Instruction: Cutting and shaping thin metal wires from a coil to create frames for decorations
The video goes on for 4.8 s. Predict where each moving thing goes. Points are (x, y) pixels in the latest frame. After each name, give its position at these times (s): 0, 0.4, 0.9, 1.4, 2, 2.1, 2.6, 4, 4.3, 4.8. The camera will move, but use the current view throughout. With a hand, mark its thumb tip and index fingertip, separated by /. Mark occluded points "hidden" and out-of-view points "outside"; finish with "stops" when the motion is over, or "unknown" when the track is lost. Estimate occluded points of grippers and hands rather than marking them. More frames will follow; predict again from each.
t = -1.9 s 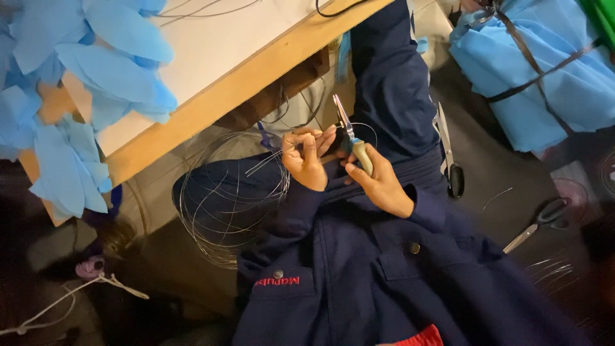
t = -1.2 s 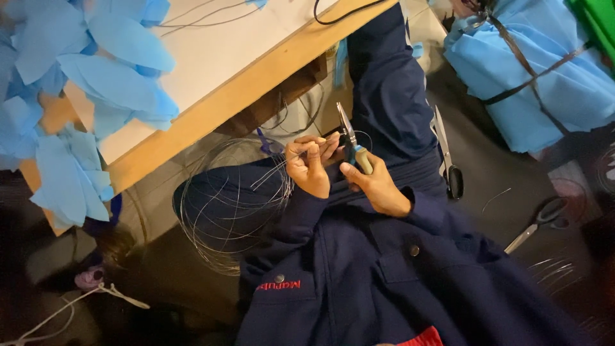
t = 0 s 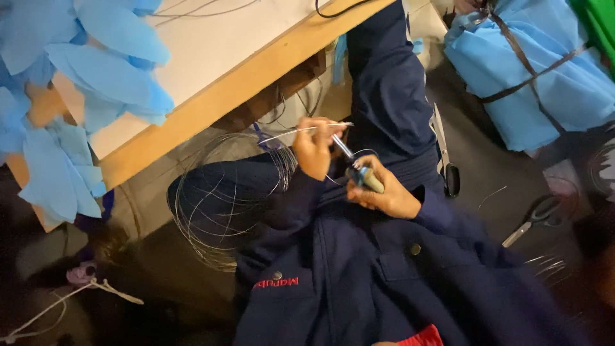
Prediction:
needle-nose pliers: (355, 163) (367, 157) (422, 106) (393, 107) (392, 113) stops
coil of thin metal wire: (234, 200) (234, 200) (233, 201) (230, 201) (223, 202) (225, 201) (223, 195) (219, 200) (222, 197) (227, 205)
short piece of thin wire: (303, 129) (308, 125) (314, 121) (316, 123) (323, 94) (314, 77) outside hidden outside outside
short piece of thin wire: (301, 131) (307, 130) (313, 129) (319, 128) (306, 133) hidden hidden hidden hidden (393, 126)
left hand: (323, 121)/(324, 131) (340, 138)/(337, 137) (335, 132)/(331, 137) (347, 142)/(345, 143) (352, 153)/(349, 144) (352, 150)/(348, 142) (345, 143)/(343, 136) (346, 145)/(341, 145) (360, 153)/(355, 151) (381, 163)/(384, 157)
right hand: (355, 190)/(358, 173) (371, 182)/(360, 175) (414, 139)/(413, 135) (377, 124)/(382, 119) (326, 110)/(329, 108) (315, 88)/(317, 84) outside (351, 128)/(352, 124) (356, 110)/(353, 105) (407, 71)/(403, 63)

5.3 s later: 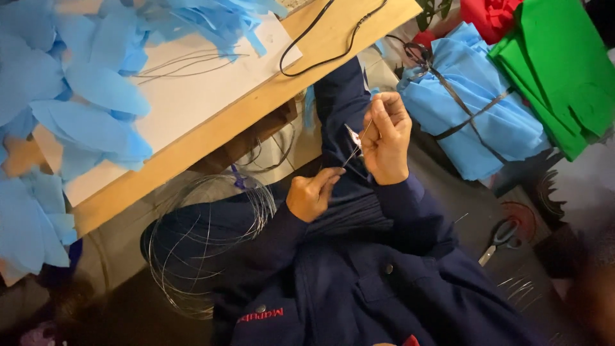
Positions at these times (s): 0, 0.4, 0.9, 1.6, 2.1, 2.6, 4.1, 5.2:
short piece of thin wire: (360, 142) (356, 126) (356, 143) (340, 143) (332, 145) (324, 148) (305, 148) (326, 136)
left hand: (336, 176)/(343, 172) (334, 160)/(339, 152) (325, 175)/(340, 164) (327, 168)/(342, 154) (323, 161)/(338, 151) (317, 156)/(330, 147) (320, 145)/(324, 139) (319, 144)/(328, 148)
right hand: (380, 102)/(380, 99) (366, 97)/(368, 93) (364, 129)/(368, 112) (352, 112)/(356, 102) (337, 125)/(338, 103) (327, 128)/(336, 108) (326, 130)/(344, 80) (335, 130)/(334, 123)

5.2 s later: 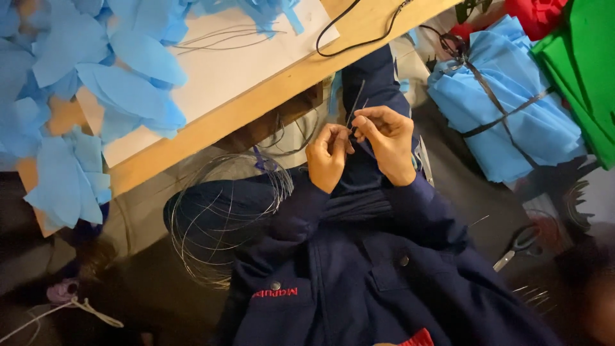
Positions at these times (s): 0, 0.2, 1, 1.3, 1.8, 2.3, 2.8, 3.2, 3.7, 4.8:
short piece of thin wire: (348, 125) (353, 131) (356, 136) (354, 136) stops
left hand: (340, 132)/(349, 137) (345, 139)/(354, 144) (348, 144)/(356, 150) (348, 144)/(355, 150) (348, 145)/(354, 151) (347, 145)/(354, 151) (341, 142)/(348, 150) stops

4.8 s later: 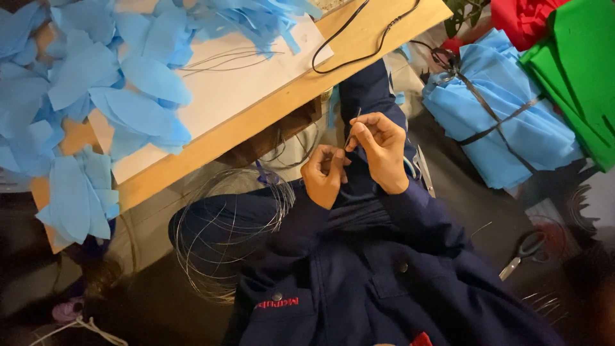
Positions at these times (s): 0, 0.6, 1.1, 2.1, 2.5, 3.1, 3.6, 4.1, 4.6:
needle-nose pliers: (407, 163) (407, 163) (407, 163) (407, 163) (407, 163) (407, 163) (407, 163) (407, 163) (384, 145)
short piece of thin wire: (346, 146) (343, 147) (318, 126) (248, 129) (254, 132) (265, 139) (280, 144) (280, 159) (278, 164)
left hand: (338, 150)/(343, 158) (337, 152)/(341, 160) (311, 149)/(314, 139) (263, 128)/(269, 135) (268, 132)/(274, 136) (287, 137)/(291, 139) (310, 143)/(312, 143) (306, 151)/(311, 154) (297, 152)/(301, 157)
right hand: (356, 124)/(353, 123) (354, 125)/(351, 124) (328, 96)/(334, 93) (317, 146)/(309, 143) (325, 142)/(317, 146) (319, 141)/(319, 143) (327, 143)/(330, 147) (343, 142)/(349, 130) (377, 162)/(391, 155)

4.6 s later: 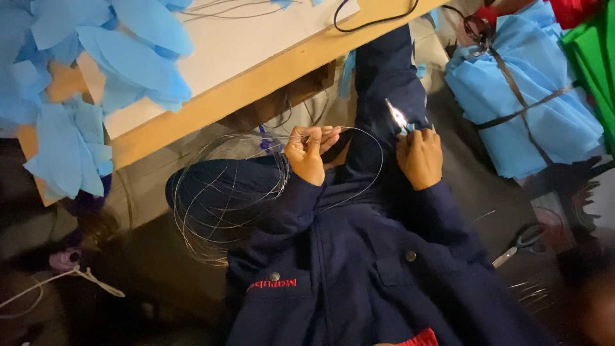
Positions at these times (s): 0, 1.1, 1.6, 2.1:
needle-nose pliers: (406, 130) (347, 149) stops
short piece of thin wire: (294, 137) (288, 154) (289, 156) (292, 157)
left hand: (315, 127)/(319, 132) (311, 140)/(313, 145) (313, 141)/(316, 147) (321, 147)/(315, 149)
right hand: (395, 147)/(411, 142) (342, 179)/(342, 170) (340, 176)/(342, 173) (340, 179)/(350, 157)

